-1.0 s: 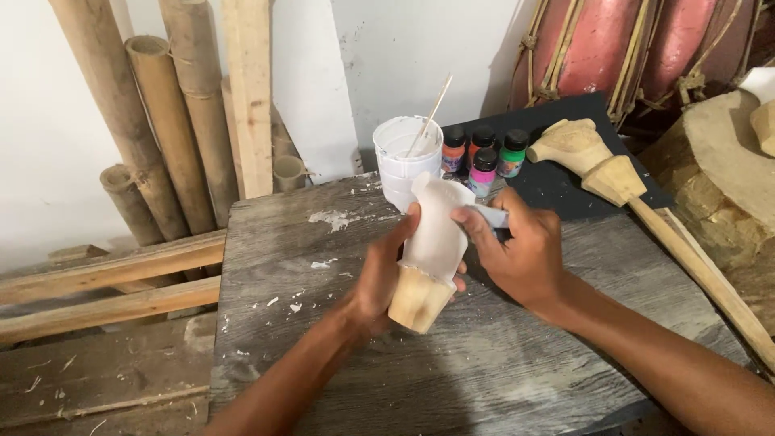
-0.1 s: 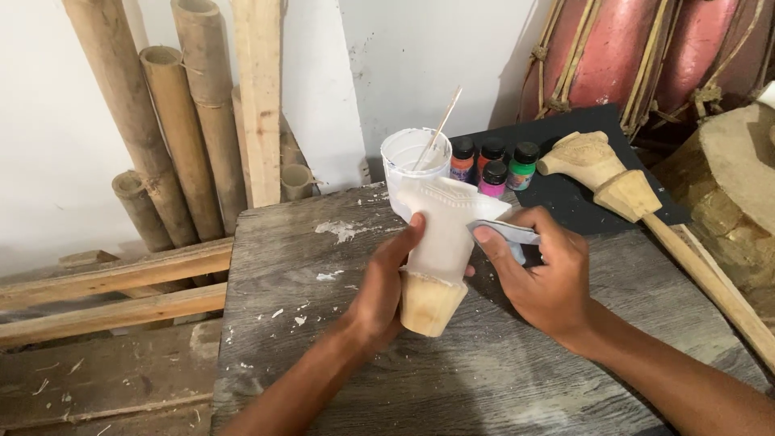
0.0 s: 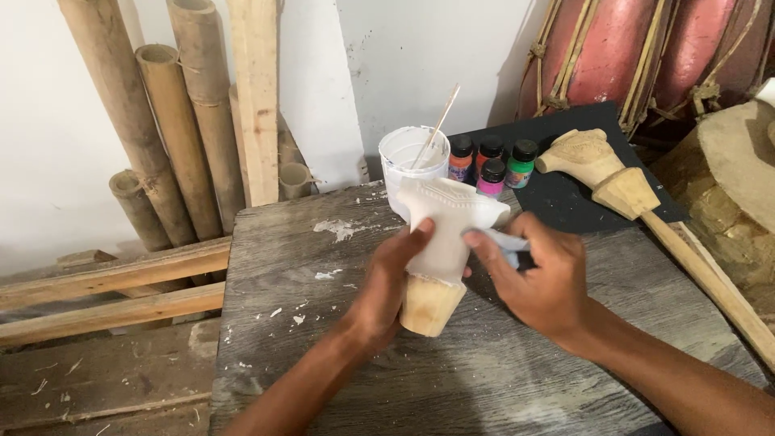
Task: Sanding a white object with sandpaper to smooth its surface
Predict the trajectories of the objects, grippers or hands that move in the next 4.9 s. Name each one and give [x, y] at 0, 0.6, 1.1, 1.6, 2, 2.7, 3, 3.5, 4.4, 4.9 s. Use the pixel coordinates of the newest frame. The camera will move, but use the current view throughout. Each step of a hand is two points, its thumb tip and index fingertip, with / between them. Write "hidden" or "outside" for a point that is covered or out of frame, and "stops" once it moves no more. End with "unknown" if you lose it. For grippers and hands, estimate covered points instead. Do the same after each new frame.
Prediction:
white-painted carved wooden piece: [441, 252] [449, 262] [447, 264] [448, 261] [442, 260] [444, 268] [451, 262] [443, 262] stops
folded gray-blue sandpaper: [505, 242] [491, 249] [501, 238] [488, 258] [476, 272] [491, 264] [514, 227] [500, 241] [478, 246] [475, 246]
left hand: [434, 218]/[462, 239] [446, 225]/[460, 234] [439, 225]/[462, 243] [442, 230]/[458, 235] [430, 224]/[452, 234] [434, 226]/[462, 242] [438, 227]/[463, 249] [427, 224]/[461, 243] [423, 217]/[454, 238] [430, 220]/[447, 235]
right hand: [473, 239]/[498, 248] [452, 251]/[482, 257] [467, 236]/[502, 244] [453, 248]/[482, 259] [449, 269]/[487, 286] [453, 244]/[488, 269] [484, 218]/[523, 244] [458, 235]/[497, 256] [443, 248]/[479, 263] [435, 247]/[477, 261]

